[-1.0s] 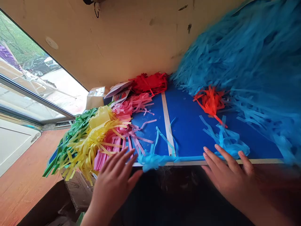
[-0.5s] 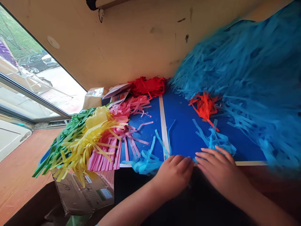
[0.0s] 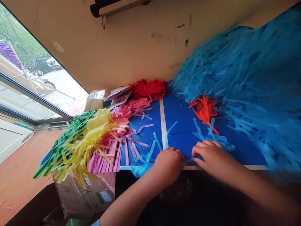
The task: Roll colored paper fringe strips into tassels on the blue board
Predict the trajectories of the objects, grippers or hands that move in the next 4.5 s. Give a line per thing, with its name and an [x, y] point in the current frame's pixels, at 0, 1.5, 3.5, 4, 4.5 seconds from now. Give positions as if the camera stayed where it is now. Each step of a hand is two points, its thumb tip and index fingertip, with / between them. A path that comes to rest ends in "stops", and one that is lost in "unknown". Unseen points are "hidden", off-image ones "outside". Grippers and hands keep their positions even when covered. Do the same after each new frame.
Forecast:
light blue paper fringe strip: [188, 160] [178, 192] hidden [171, 141] [181, 154]
left hand: [184, 161]/[183, 161] [177, 191]/[186, 185] [134, 133]/[137, 136] [171, 161]/[173, 148] [178, 162]/[178, 158]

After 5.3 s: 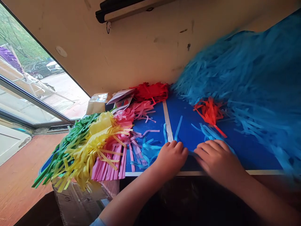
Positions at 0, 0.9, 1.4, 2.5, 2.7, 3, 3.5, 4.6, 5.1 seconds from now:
light blue paper fringe strip: [191, 153] [188, 150] [190, 150] [185, 149] [184, 150] [186, 150] [190, 144] [197, 143] [207, 163]
left hand: [183, 154]/[183, 154] [177, 150]/[177, 150] [175, 148]/[174, 150] [173, 148]/[172, 149] [172, 149]/[172, 150] [172, 149]/[171, 149] [187, 151]/[185, 147] [194, 148]/[192, 148] [201, 160]/[204, 162]
right hand: [199, 152]/[196, 155] [198, 147]/[198, 151] [208, 146]/[208, 151] [179, 163]/[178, 151] [188, 164]/[187, 151] [199, 153]/[194, 151] [193, 146]/[192, 150] [200, 146]/[196, 149] [218, 168]/[210, 169]

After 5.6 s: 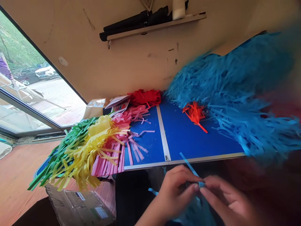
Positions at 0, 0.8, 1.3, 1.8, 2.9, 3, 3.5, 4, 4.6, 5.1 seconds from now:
light blue paper fringe strip: [201, 185] [188, 175] [188, 180] hidden [160, 134] [160, 134] [162, 135] [163, 136] [164, 137] [166, 138]
left hand: [201, 187]/[206, 184] [184, 172]/[187, 173] [191, 184]/[188, 186] unknown
right hand: [203, 188]/[202, 196] [189, 177]/[186, 177] unknown

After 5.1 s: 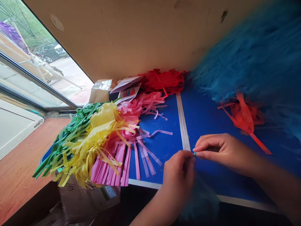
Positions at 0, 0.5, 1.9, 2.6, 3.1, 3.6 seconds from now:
left hand: [192, 157]/[196, 158] [194, 156]/[195, 157] [194, 157]/[199, 163] [192, 156]/[197, 163] [193, 157]/[195, 165] [192, 159]/[193, 168]
right hand: [195, 153]/[196, 156] [193, 152]/[194, 154] [194, 154]/[195, 155] [196, 150]/[199, 155] [197, 146]/[199, 154] [199, 145]/[199, 149]

